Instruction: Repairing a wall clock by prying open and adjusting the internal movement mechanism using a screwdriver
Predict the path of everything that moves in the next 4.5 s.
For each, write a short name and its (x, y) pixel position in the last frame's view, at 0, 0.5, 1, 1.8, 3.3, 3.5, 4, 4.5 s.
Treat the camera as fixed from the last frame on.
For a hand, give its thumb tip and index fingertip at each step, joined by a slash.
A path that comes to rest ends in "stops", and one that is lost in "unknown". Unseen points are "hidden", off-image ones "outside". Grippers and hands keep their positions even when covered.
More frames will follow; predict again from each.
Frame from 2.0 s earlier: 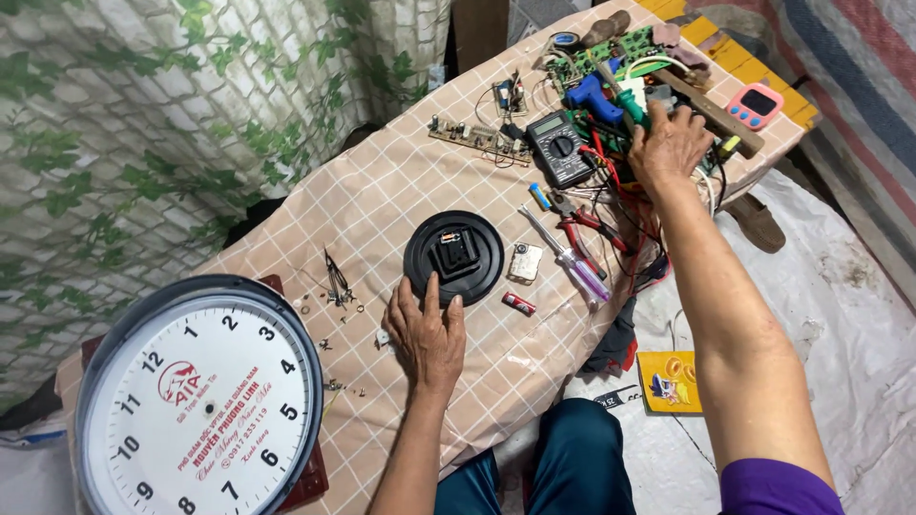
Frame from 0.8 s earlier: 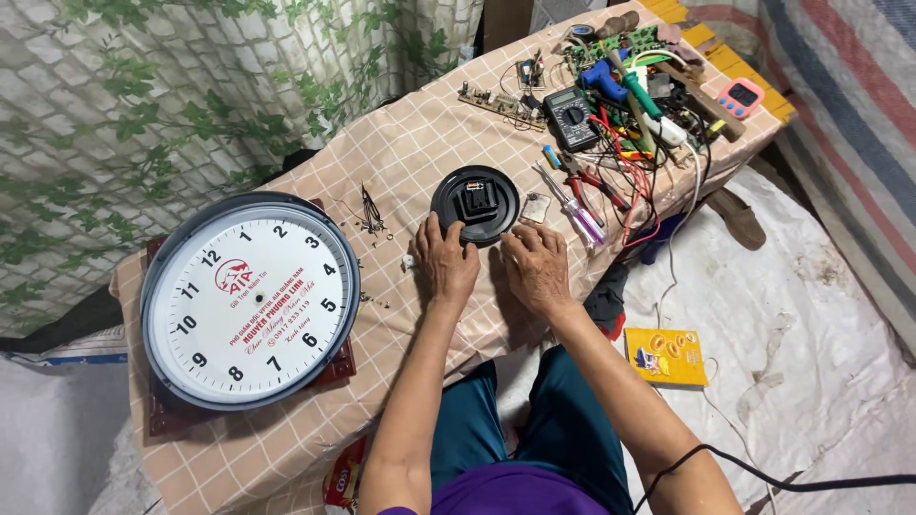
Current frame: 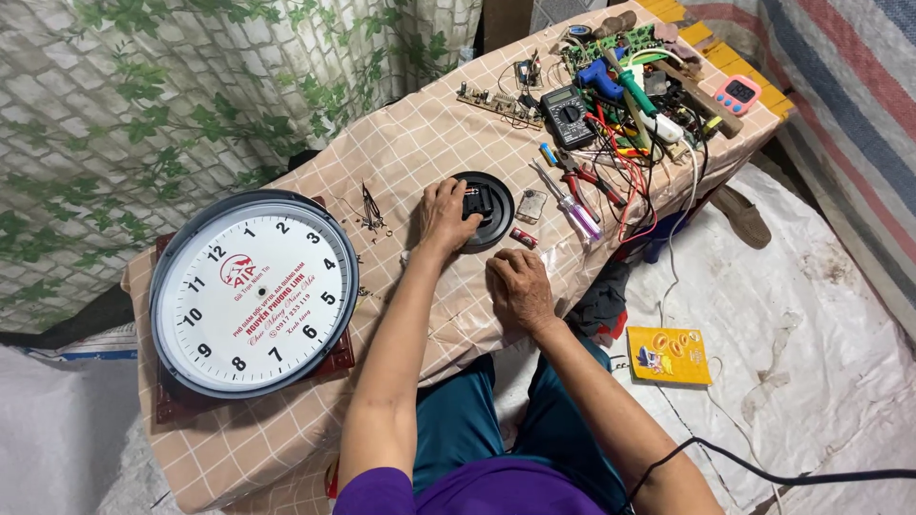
square black clock movement: (477, 205) (469, 209) (468, 210) (468, 210) (455, 198) stops
left hand: (477, 218)/(462, 183) (476, 225)/(459, 194) (467, 262)/(455, 232) (417, 262)/(405, 251) (455, 226)/(451, 188) (452, 224)/(450, 186) (455, 228)/(452, 190) (457, 233)/(452, 189)
right hand: (488, 272)/(485, 261) (489, 274)/(486, 262) (487, 272)/(484, 263) (494, 276)/(485, 264) (473, 202)/(476, 193) (473, 202)/(475, 192) stops

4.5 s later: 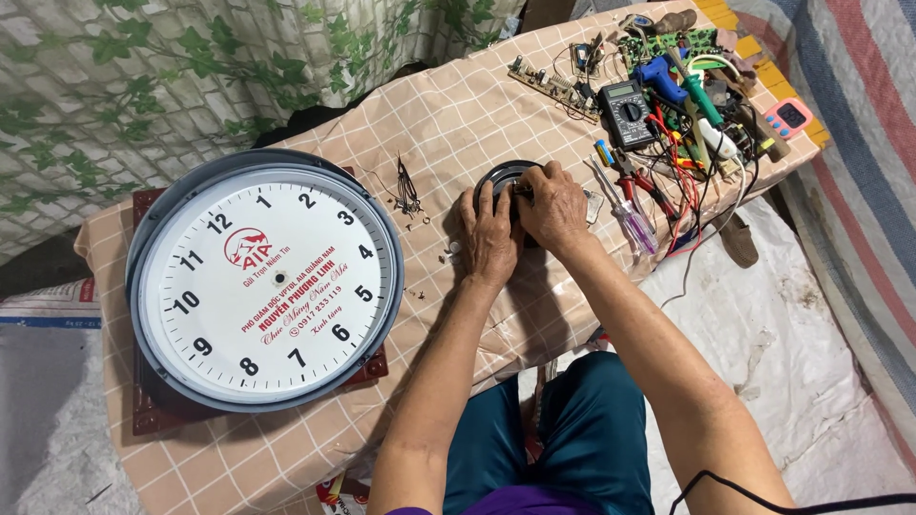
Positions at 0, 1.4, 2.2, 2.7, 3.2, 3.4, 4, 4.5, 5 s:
small coil and circuit module with white backing: (520, 192) (543, 255) stops
small white plastic gear: hidden hidden hidden hidden hidden (444, 242) (521, 207) (539, 210) (546, 211)
left hand: (500, 235)/(507, 185) (467, 201)/(466, 175) (435, 177)/(441, 167) (437, 179)/(442, 170) stops
right hand: (522, 200)/(526, 187) (543, 268)/(542, 244) (461, 254)/(456, 242) (475, 251)/(468, 235) (465, 253)/(455, 240) (459, 251)/(447, 246) (526, 209)/(525, 204) (548, 214)/(552, 210) (543, 212)/(546, 197)

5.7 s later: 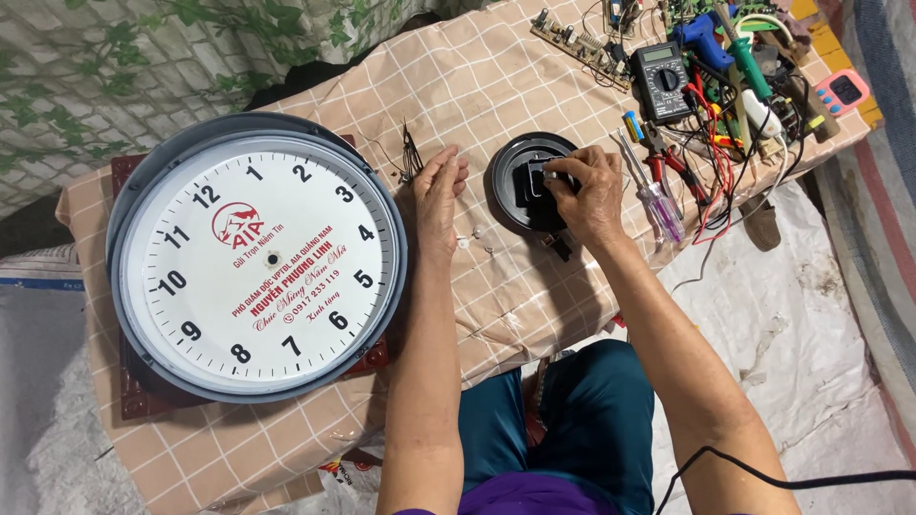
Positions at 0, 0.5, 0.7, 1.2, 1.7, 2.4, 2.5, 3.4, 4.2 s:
small white plastic gear: hidden hidden hidden hidden (457, 229) (566, 170) (563, 171) (549, 175) (550, 175)
right hand: (549, 182)/(547, 168) (549, 181)/(547, 167) (550, 181)/(551, 159) (550, 187)/(537, 187) (453, 243)/(457, 230) (571, 178)/(564, 168) (568, 177)/(561, 166) (557, 181)/(553, 168) (564, 187)/(556, 177)

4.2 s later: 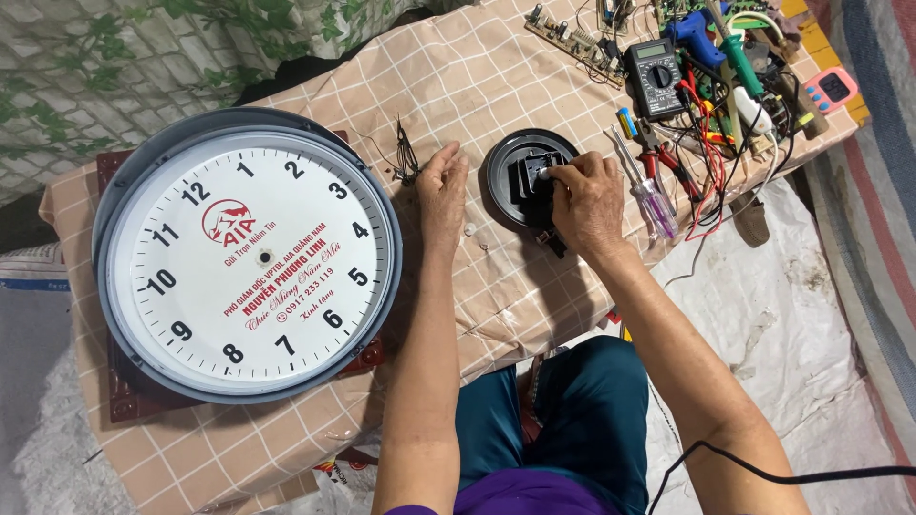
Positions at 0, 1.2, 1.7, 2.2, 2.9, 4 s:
left hand: (466, 159)/(459, 144) (470, 160)/(459, 141) (504, 188)/(508, 161) (499, 196)/(510, 171) (510, 202)/(519, 172) (475, 176)/(481, 153)
right hand: (559, 184)/(551, 175) (546, 178)/(547, 168) (580, 205)/(578, 186) (567, 212)/(574, 185) (564, 212)/(571, 188) (585, 216)/(583, 194)

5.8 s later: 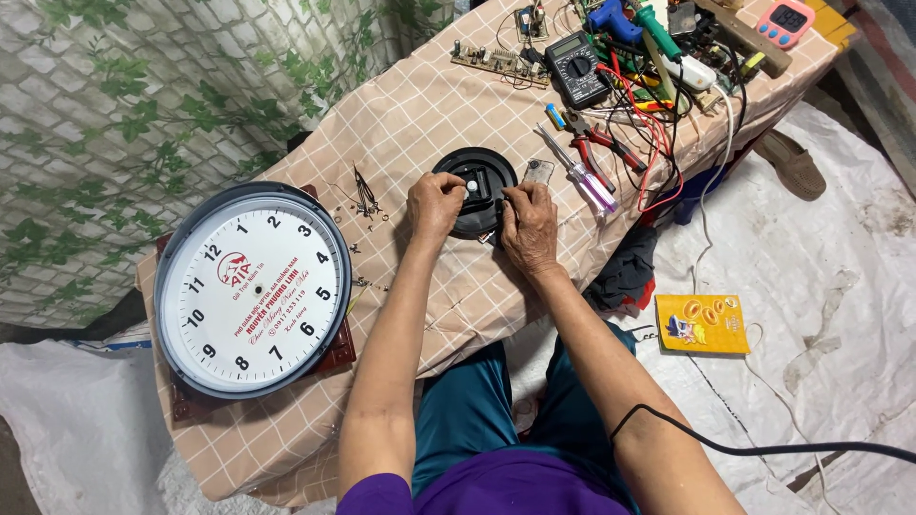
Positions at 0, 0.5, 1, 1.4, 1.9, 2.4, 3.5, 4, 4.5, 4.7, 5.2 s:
small white plastic gear: hidden hidden (411, 256) (411, 256) (412, 250) (413, 248) (460, 186) (470, 191) (474, 202) stops
left hand: (460, 192)/(463, 189) (443, 199)/(445, 192) (409, 265)/(409, 257) (413, 258)/(408, 254) (415, 253)/(407, 253) (412, 253)/(411, 248) (453, 181)/(453, 188) (470, 189)/(465, 193) (463, 186)/(458, 180) (461, 181)/(459, 163) (444, 195)/(434, 166)

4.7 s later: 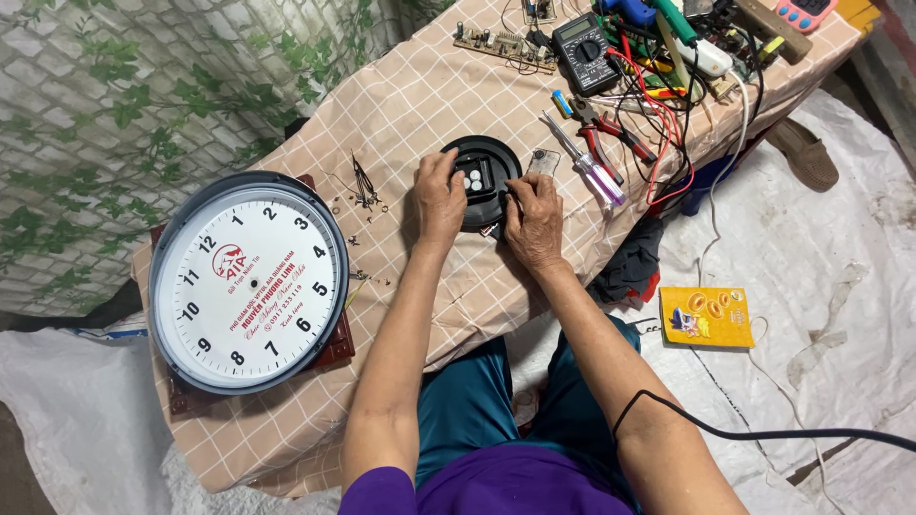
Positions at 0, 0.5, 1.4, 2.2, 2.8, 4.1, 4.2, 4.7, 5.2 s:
small coil and circuit module with white backing: (490, 230) (490, 230) (490, 230) (494, 239) (446, 189) stops
square black clock movement: (475, 177) (475, 177) (475, 177) (471, 195) stops
left hand: (462, 172)/(460, 153) (444, 186)/(435, 156) (427, 206)/(426, 177) (427, 205)/(432, 177) (438, 203)/(439, 171) (433, 196)/(440, 172) (433, 198)/(437, 170) (439, 193)/(440, 177) (440, 193)/(439, 175)
right hand: (506, 195)/(506, 184) (509, 196)/(504, 184) (513, 218)/(519, 208) (508, 249)/(514, 237) (462, 202)/(469, 189) (457, 201)/(463, 192) (454, 203)/(462, 194) stops

